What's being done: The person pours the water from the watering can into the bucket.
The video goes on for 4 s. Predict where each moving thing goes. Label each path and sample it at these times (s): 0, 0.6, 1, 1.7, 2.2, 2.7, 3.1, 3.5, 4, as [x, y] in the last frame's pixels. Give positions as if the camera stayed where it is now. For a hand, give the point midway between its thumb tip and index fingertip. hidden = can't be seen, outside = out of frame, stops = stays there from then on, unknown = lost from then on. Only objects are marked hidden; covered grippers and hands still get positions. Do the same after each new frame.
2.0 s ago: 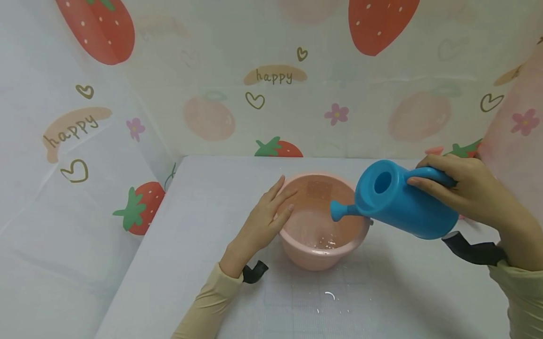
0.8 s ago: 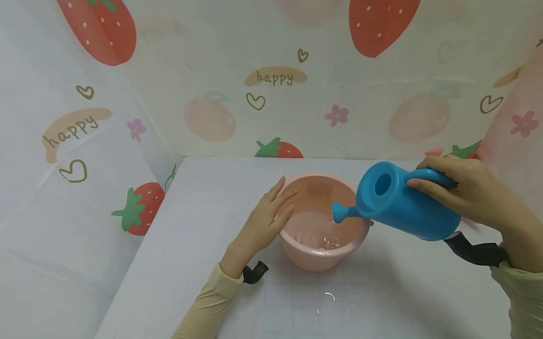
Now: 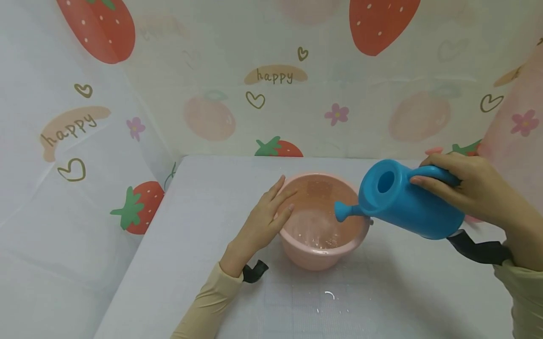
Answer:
blue watering can: [411, 200] [415, 200] [420, 200] [428, 201] [432, 203] [434, 207] [431, 210] [431, 212] [423, 212]
right hand: [401, 181] [407, 179] [412, 180] [425, 178] [432, 178] [440, 180] [444, 187] [447, 190] [445, 198]

